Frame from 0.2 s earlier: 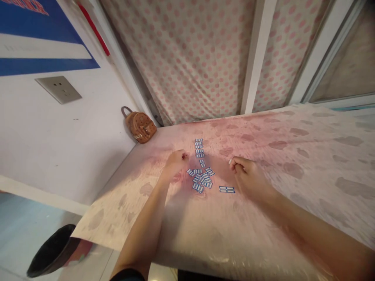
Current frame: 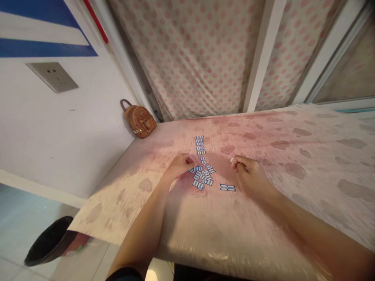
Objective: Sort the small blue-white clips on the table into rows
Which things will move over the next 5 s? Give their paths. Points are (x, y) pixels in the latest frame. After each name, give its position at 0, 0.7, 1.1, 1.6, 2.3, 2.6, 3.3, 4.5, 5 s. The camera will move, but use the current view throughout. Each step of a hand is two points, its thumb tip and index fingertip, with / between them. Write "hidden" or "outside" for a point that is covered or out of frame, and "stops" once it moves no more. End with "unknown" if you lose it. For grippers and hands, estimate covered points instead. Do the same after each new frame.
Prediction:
small blue-white clip: (193, 170) (193, 171) (216, 171) (220, 164) (220, 162) (219, 165) (218, 166) (203, 154) (199, 154)
small blue-white clip: (199, 169) (199, 169) (196, 169) (193, 170) (215, 165) (217, 167) (217, 167) (202, 155) (200, 154)
left hand: (196, 164)/(194, 165) (197, 167)/(195, 165) (215, 171)/(213, 170) (199, 174)/(200, 173) (213, 164)/(210, 164) (214, 164)/(214, 164) (216, 165)/(215, 166) (200, 154)/(200, 154) (197, 153)/(198, 154)
right hand: (240, 166)/(235, 171) (238, 167)/(233, 171) (223, 171)/(220, 171) (228, 165)/(229, 169) (229, 164)/(230, 169) (227, 166)/(228, 170) (225, 168)/(226, 169) (224, 180)/(220, 180) (223, 171)/(220, 175)

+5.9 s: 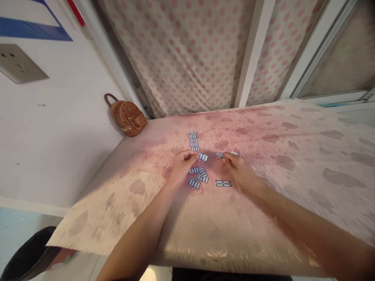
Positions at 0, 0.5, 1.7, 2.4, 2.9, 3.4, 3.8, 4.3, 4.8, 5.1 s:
small blue-white clip: (203, 157) (213, 164) (216, 162) (216, 161) (216, 161) (214, 160) (215, 160) (216, 160) (193, 147) (187, 144)
small blue-white clip: (203, 158) (213, 164) (216, 162) (216, 161) (216, 161) (214, 160) (215, 160) (216, 160) (193, 147) (187, 144)
small blue-white clip: (220, 155) (214, 161) (217, 161) (217, 162) (217, 161) (215, 160) (216, 159) (218, 159) (194, 147) (187, 144)
left hand: (201, 155)/(201, 156) (211, 162)/(212, 162) (214, 161)/(215, 161) (211, 160)/(212, 161) (212, 159)/(211, 160) (211, 158)/(210, 159) (212, 158)/(210, 160) (214, 160)/(214, 162) (189, 147)/(190, 149) (183, 144)/(185, 146)
right hand: (224, 159)/(223, 166) (221, 161)/(218, 163) (222, 163)/(222, 167) (218, 166)/(217, 155) (218, 165)/(213, 158) (219, 164)/(215, 160) (219, 162)/(220, 168) (219, 160)/(223, 169) (211, 170)/(207, 172) (202, 174)/(197, 167)

